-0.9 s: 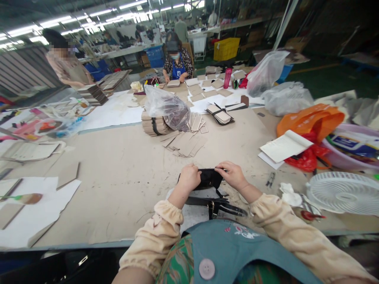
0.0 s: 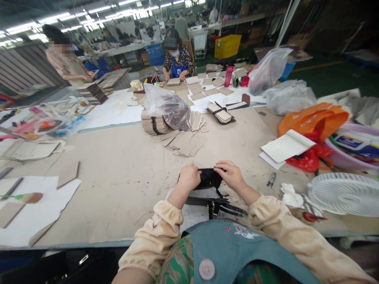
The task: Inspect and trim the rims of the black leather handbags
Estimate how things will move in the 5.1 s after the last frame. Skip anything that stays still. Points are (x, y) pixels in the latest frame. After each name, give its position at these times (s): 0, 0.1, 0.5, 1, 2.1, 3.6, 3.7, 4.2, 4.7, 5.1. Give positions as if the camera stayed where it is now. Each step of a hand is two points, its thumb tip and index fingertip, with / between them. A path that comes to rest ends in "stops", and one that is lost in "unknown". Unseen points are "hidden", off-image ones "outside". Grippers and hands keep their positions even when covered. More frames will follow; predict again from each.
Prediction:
left hand: (200, 172)/(197, 174) (200, 172)/(197, 174) (200, 173)/(197, 175) (200, 173)/(197, 175) (194, 171)/(192, 173) (198, 185)/(190, 176) (198, 185)/(192, 177) (199, 181)/(195, 176) (198, 171)/(195, 173) (199, 167)/(194, 170)
right hand: (216, 169)/(215, 167) (217, 169)/(216, 170) (222, 171)/(222, 168) (210, 183)/(208, 182) (203, 171)/(203, 170) (202, 175)/(206, 176) (204, 175)/(208, 176) (210, 174)/(212, 176) stops

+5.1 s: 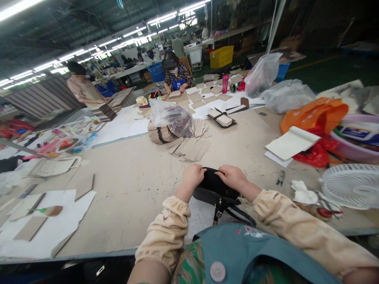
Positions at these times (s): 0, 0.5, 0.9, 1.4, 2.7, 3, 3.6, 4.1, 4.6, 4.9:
black leather handbag: (215, 191) (215, 191) (215, 192) (213, 193) (218, 194) (216, 192) (213, 209) (215, 212) (216, 208) (216, 205)
left hand: (205, 170)/(201, 173) (205, 168)/(201, 171) (205, 168)/(201, 171) (203, 170)/(200, 172) (199, 186)/(193, 174) (191, 185)/(188, 170) (188, 190)/(190, 188) (200, 192)/(203, 182) (203, 187)/(203, 185) (203, 180)/(204, 180)
right hand: (216, 173)/(220, 175) (216, 173)/(220, 176) (216, 173)/(220, 177) (209, 174)/(213, 175) (209, 171)/(210, 172) (210, 171)/(210, 172) (213, 180)/(213, 180) (214, 183)/(215, 182) (217, 179)/(219, 180) (217, 179)/(219, 180)

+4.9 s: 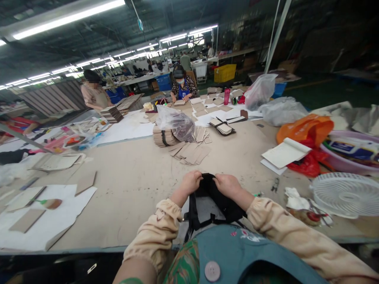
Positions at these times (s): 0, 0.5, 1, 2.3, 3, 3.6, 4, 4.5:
right hand: (215, 179)/(217, 180) (212, 178)/(217, 180) (210, 177)/(215, 178) (210, 175)/(214, 177) (207, 175)/(205, 172) stops

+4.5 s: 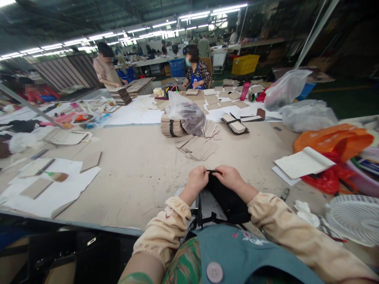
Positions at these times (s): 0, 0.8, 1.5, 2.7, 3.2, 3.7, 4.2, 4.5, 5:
left hand: (207, 172)/(206, 175) (204, 175)/(204, 176) (203, 172)/(203, 173) (199, 174)/(200, 172) (199, 173)/(198, 173) (202, 171)/(199, 173) (201, 172)/(203, 168) (203, 174)/(202, 167) (203, 169)/(202, 168)

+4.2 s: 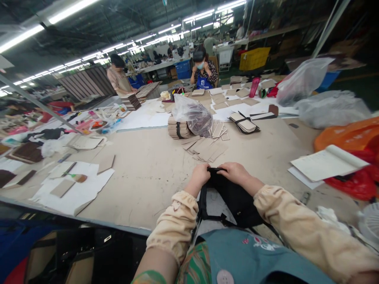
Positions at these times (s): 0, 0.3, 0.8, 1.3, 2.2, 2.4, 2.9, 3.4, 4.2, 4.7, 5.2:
right hand: (219, 172)/(218, 170) (220, 171)/(220, 169) (224, 174)/(218, 170) (227, 176)/(218, 172) (221, 172)/(219, 172) (220, 171)/(219, 172) (220, 171)/(220, 171) (220, 172)/(220, 166) (220, 174)/(219, 172) (220, 171)/(221, 172) (220, 175)/(223, 174)

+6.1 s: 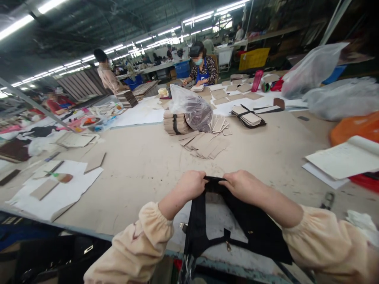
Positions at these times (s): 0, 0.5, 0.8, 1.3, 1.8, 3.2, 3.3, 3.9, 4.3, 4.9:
black leather handbag: (232, 221) (236, 278) (231, 274) (229, 266) (227, 266) (224, 267) stops
left hand: (206, 181)/(203, 183) (207, 215)/(204, 213) (206, 218)/(209, 207) (215, 224)/(208, 208) (216, 212)/(210, 204) (207, 214)/(208, 210) (209, 214)/(209, 210) (213, 215)/(213, 210) (212, 214)/(214, 214) (211, 215)/(216, 212)
right hand: (221, 183)/(227, 187) (221, 217)/(229, 221) (220, 219)/(226, 220) (221, 219)/(226, 217) (222, 217)/(226, 215) (219, 216)/(224, 209) stops

